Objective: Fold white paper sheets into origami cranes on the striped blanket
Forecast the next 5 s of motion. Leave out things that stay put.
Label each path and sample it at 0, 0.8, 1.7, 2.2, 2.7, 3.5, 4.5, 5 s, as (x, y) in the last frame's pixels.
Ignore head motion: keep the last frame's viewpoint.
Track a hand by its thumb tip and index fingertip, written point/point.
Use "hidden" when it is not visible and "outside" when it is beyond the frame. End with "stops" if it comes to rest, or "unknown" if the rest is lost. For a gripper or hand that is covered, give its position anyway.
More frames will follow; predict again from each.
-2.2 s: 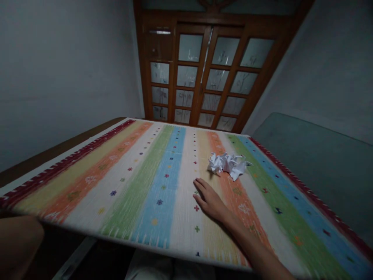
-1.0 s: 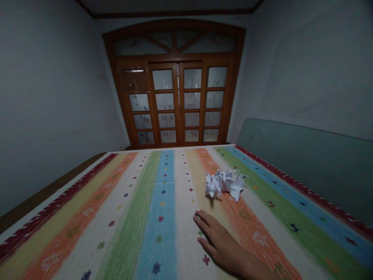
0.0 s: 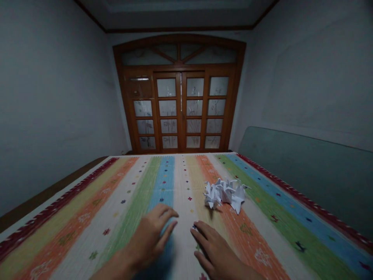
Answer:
white paper crane (unfolds to a sheet): (212, 196) (212, 196) (212, 196) (213, 195) (190, 225) (189, 231) (189, 223) (185, 209)
left hand: (178, 228)/(184, 220) (183, 252)/(186, 218) (179, 237)/(182, 210) (176, 225)/(180, 228) (177, 233)/(184, 213) (175, 244)/(187, 216) (185, 235)/(190, 230) (179, 210)/(190, 217)
right hand: (198, 252)/(190, 230) (195, 250)/(191, 221) (195, 236)/(190, 213) (216, 205)/(212, 204) (199, 227)/(194, 228) (201, 242)/(192, 237) (193, 237)/(191, 233) (185, 213)/(182, 210)

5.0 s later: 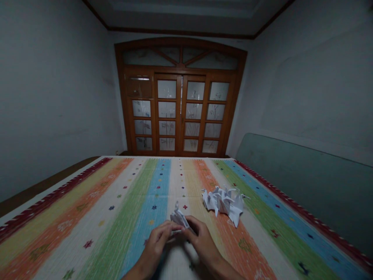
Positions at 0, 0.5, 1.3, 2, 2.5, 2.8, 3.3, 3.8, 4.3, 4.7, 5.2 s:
white paper crane (unfolds to a sheet): (180, 221) (186, 229) (181, 231) (178, 236) (177, 236) (178, 234) (184, 228) (183, 230) (178, 236) stops
left hand: (174, 224)/(185, 232) (183, 234)/(182, 232) (178, 225)/(175, 220) (183, 234)/(176, 215) (182, 231)/(176, 222) (180, 229)/(173, 217) (183, 231)/(178, 237) (184, 230)/(177, 238) (180, 226)/(174, 217) (183, 232)/(177, 219) (176, 222)/(172, 217)
right hand: (179, 227)/(176, 223) (184, 228)/(184, 219) (182, 227)/(189, 216) (180, 238)/(177, 233) (181, 238)/(180, 236) (182, 232)/(181, 232) (188, 222)/(185, 214) (182, 230)/(181, 221) (179, 233)/(174, 228) (178, 231)/(173, 228) (180, 225)/(181, 231)

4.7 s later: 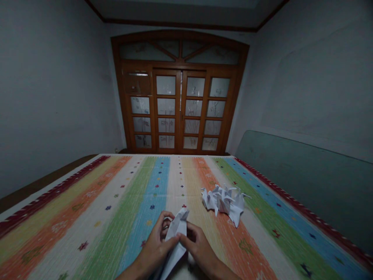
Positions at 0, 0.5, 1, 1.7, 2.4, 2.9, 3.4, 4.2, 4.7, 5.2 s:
white paper crane (unfolds to a sheet): (176, 238) (175, 237) (179, 239) (177, 239) (177, 244) (177, 244) (178, 238) (177, 218) (181, 224) (171, 226)
left hand: (181, 235)/(175, 221) (173, 225)/(170, 218) (178, 230)/(173, 221) (174, 236)/(171, 213) (177, 242)/(177, 217) (174, 220)/(176, 218) (177, 236)/(176, 222) (163, 211)/(161, 211) (162, 210)/(158, 206) (155, 209)/(153, 198)
right hand: (175, 234)/(171, 230) (178, 227)/(179, 232) (176, 235)/(174, 229) (179, 236)/(174, 230) (178, 240)/(176, 225) (176, 240)/(178, 217) (181, 232)/(184, 234) (200, 207)/(200, 210) (206, 203)/(205, 206) (200, 216)/(193, 210)

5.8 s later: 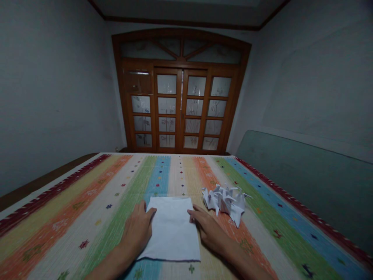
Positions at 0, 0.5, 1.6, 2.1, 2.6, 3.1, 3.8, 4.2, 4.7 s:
white paper crane (unfolds to a sheet): (171, 229) (171, 231) (165, 223) (163, 220) stops
white paper crane: (212, 199) (212, 199) (212, 199) (209, 197) (193, 210) (184, 223) (181, 216) (177, 212) (174, 223)
left hand: (147, 217)/(156, 211) (168, 234)/(176, 214) (161, 222)/(162, 204) (160, 221)/(162, 204) (168, 227)/(173, 203) (172, 237)/(181, 235) (171, 221)/(171, 228) (175, 222)/(178, 222) (174, 219)/(172, 212)
right hand: (200, 225)/(187, 219) (181, 247)/(174, 224) (205, 209)/(201, 200) (211, 207)/(204, 198) (196, 214)/(192, 206) (182, 224)/(186, 220) (182, 224)/(180, 226) (183, 235)/(175, 219) (181, 234)/(178, 222)

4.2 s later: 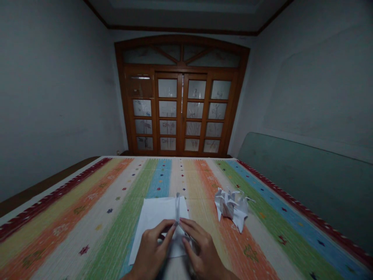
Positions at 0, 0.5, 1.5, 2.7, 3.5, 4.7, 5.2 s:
white paper crane: (178, 218) (174, 229) (178, 237) (182, 229) (180, 227) (176, 247) (170, 250)
left hand: (176, 227)/(179, 227) (176, 224)/(174, 217) (176, 226)/(175, 235) (168, 232)/(166, 223) (168, 230)/(161, 239) (175, 228)/(170, 220) (174, 228)/(173, 221)
right hand: (184, 240)/(176, 224) (182, 240)/(180, 227) (183, 229)/(182, 239) (201, 224)/(199, 226) (194, 240)/(193, 225) (180, 270)/(175, 233) (172, 262)/(170, 242)

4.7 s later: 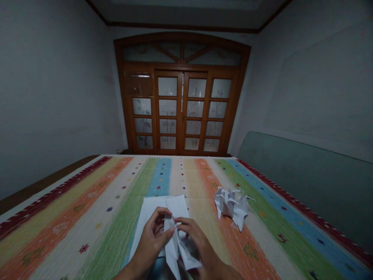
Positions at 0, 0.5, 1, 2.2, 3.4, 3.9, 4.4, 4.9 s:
white paper crane: (177, 246) (170, 249) (177, 233) (178, 220) (180, 243) (177, 235) (177, 231) (177, 217)
left hand: (176, 226)/(170, 218) (174, 227)/(173, 220) (169, 222)/(169, 212) (175, 229)/(172, 213) unknown
right hand: (180, 268)/(175, 231) (172, 260)/(171, 241) (174, 248)/(177, 232) (177, 237)/(188, 229) (189, 252)/(188, 250) (197, 251)/(188, 244) (197, 239)/(186, 233) (200, 227)/(194, 232)

